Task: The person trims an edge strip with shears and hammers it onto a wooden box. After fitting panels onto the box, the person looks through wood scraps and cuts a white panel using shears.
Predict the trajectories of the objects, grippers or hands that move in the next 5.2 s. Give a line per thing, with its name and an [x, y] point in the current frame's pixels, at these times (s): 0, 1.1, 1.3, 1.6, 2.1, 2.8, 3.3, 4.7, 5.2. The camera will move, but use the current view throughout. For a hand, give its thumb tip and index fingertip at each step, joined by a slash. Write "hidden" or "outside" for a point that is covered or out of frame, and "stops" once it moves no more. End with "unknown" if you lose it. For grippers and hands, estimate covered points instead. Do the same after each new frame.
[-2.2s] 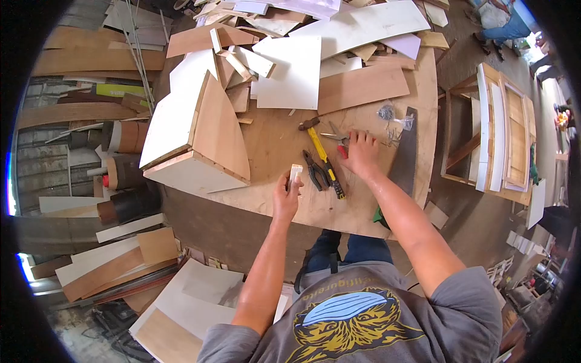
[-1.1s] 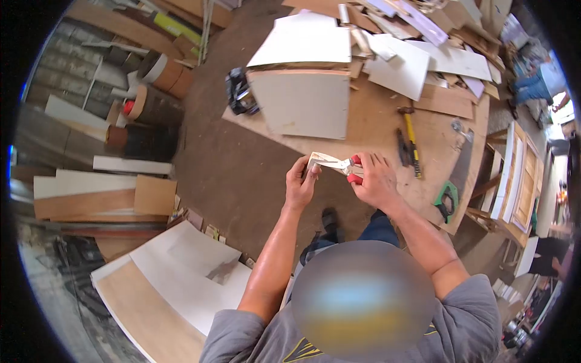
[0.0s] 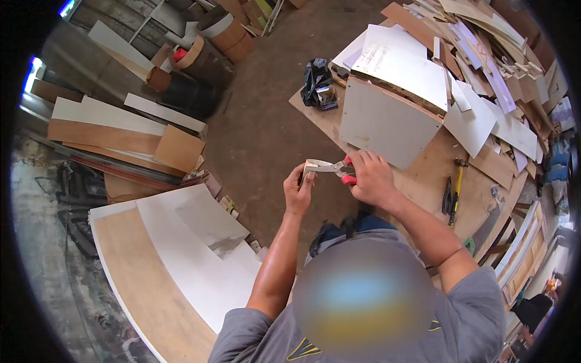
red-handled shears: [340, 169] [278, 150] [274, 151] [275, 151] [278, 148] [297, 148] [316, 155] [348, 165] [345, 168]
white-faced wooden edge strip: [307, 172] [247, 152] [243, 152] [242, 151] [249, 148] [258, 145] [283, 147] [312, 156] [300, 156]
left hand: [311, 172]/[310, 164] [248, 151]/[251, 143] [243, 151]/[248, 145] [241, 150]/[248, 146] [249, 147]/[253, 140] [257, 142]/[265, 139] [280, 137]/[290, 146] [319, 135]/[316, 159] [326, 138]/[319, 160]
right hand: [351, 179]/[352, 161] [280, 160]/[278, 145] [275, 161]/[273, 147] [275, 161]/[274, 147] [273, 155]/[274, 142] [291, 158]/[296, 146] [313, 165]/[318, 150] [348, 178]/[356, 166] [348, 179]/[355, 166]

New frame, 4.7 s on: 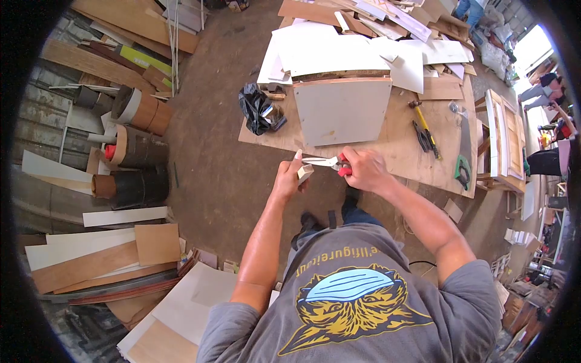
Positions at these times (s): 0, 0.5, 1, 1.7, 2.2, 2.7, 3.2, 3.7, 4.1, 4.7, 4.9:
red-handled shears: [334, 163] [335, 167] [343, 160] [339, 170] [382, 162] [407, 136] stops
white-faced wooden edge strip: [302, 174] [290, 180] [302, 159] [295, 171] [342, 158] [382, 138] [384, 136] [365, 95] [342, 77] [346, 76] [345, 72]
left hand: [298, 151]/[307, 175] [305, 150]/[309, 174] [292, 148]/[300, 161] [299, 152]/[304, 154] [357, 134]/[353, 143] [401, 137]/[390, 129] [409, 135]/[400, 127] [324, 100]/[317, 95] [299, 85]/[291, 77] [294, 85]/[289, 75] [294, 79]/[289, 71]
right hand: [345, 173]/[346, 159] [347, 174]/[347, 158] [349, 172]/[354, 159] [345, 184]/[355, 171] [383, 172]/[390, 166] [404, 143]/[414, 139] [409, 122]/[407, 127] [410, 91]/[409, 89] [388, 74]/[391, 73] [387, 72]/[391, 68] [386, 67]/[389, 64]

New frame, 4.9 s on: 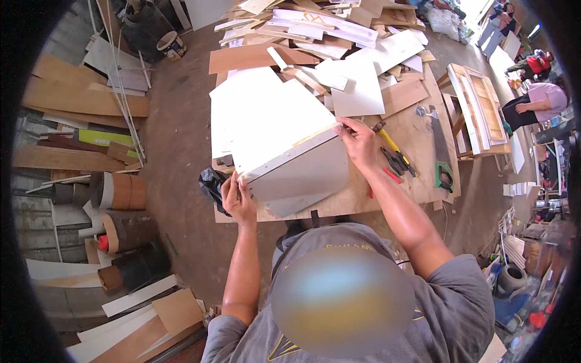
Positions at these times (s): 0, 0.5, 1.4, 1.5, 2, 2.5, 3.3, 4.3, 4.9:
white-faced wooden edge strip: [291, 154] [290, 153] [290, 153] [291, 153] [296, 158] [290, 155] [292, 153] [292, 152] [299, 165]
left hand: [242, 180]/[234, 171] [240, 181]/[236, 171] [245, 183]/[236, 172] [245, 182]/[236, 172] [246, 189]/[241, 181] [242, 187]/[237, 181] [242, 183]/[235, 177] [242, 181]/[235, 170] [248, 195]/[238, 184]
right hand: [336, 129]/[339, 121] [336, 127]/[333, 114] [338, 132]/[336, 119] [338, 132]/[337, 120] [343, 139]/[342, 126] [343, 135]/[342, 125] [338, 130]/[339, 121] [338, 129]/[340, 125] [347, 146]/[347, 134]

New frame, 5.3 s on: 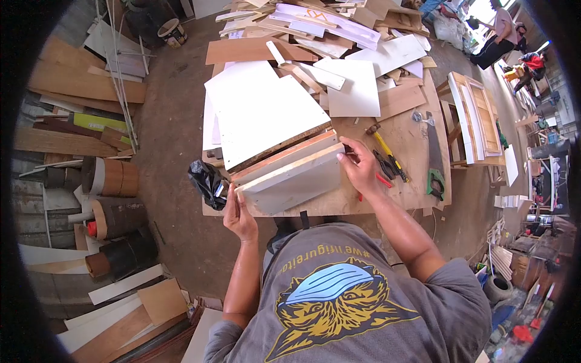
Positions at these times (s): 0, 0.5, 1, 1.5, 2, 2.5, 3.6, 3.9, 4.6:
white-faced wooden edge strip: [290, 170] [284, 149] [283, 150] [282, 150] [283, 148] [285, 147] [280, 150] stops
left hand: [239, 197]/[230, 186] [234, 176]/[224, 167] [232, 178]/[226, 169] [234, 179]/[224, 168] [223, 172]/[230, 162] [227, 175]/[232, 164] [236, 182]/[223, 170] [235, 181]/[223, 169] [233, 178]/[225, 170]
right hand: [340, 156]/[341, 141] [330, 131]/[333, 117] [330, 134]/[331, 119] [330, 133]/[334, 122] [331, 133]/[335, 124] [331, 134]/[335, 125] [330, 130]/[333, 120] [328, 133]/[335, 118] [330, 134]/[333, 120]

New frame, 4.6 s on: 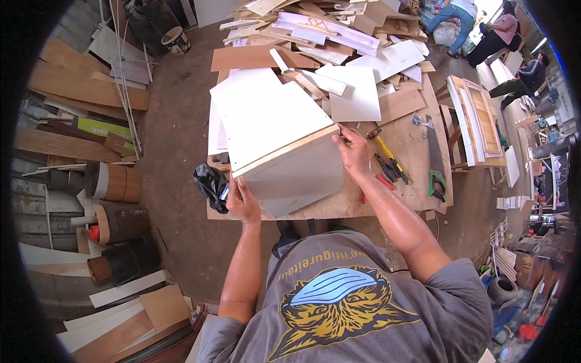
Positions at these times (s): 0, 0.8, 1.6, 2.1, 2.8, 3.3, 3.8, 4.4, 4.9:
white-faced wooden edge strip: [286, 152] [293, 155] [300, 173] [297, 159] [297, 144] [309, 140] [302, 144] [302, 154] [295, 167]
left hand: [240, 179]/[232, 172] [248, 185]/[231, 175] [236, 196]/[228, 184] [245, 186]/[233, 179] [246, 162]/[239, 160] [325, 139]/[323, 131] [323, 141]/[320, 134] [331, 151]/[323, 144] [334, 156]/[330, 149]
right hand: [333, 136]/[336, 123] [333, 140]/[335, 126] [339, 152]/[340, 138] [335, 147]/[337, 131] [336, 132]/[335, 124] [340, 136]/[340, 123] [403, 136]/[404, 137] [408, 133]/[410, 133] [347, 132]/[349, 130]

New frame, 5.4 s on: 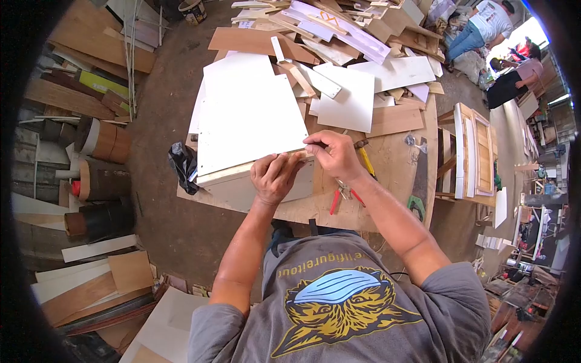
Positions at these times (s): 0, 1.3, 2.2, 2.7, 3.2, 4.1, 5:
white-faced wooden edge strip: [253, 168] [251, 160] [254, 167] [254, 161] [252, 157] [255, 155] [254, 151]
small metal nail: [305, 148] [302, 140] [305, 149] [301, 142] [298, 137] [303, 137] [302, 133]
left hand: [301, 163]/[297, 156] [299, 154]/[295, 146] [303, 160]/[299, 155] [304, 148]/[296, 146] [302, 143]/[296, 141] [307, 141]/[299, 142] [307, 136]/[298, 138]
right hand: [309, 147]/[308, 140] [310, 137]/[308, 135] [313, 151]/[313, 150] [306, 142]/[310, 139] [303, 138]/[309, 135] [363, 159]/[371, 155] [369, 175]/[374, 170]

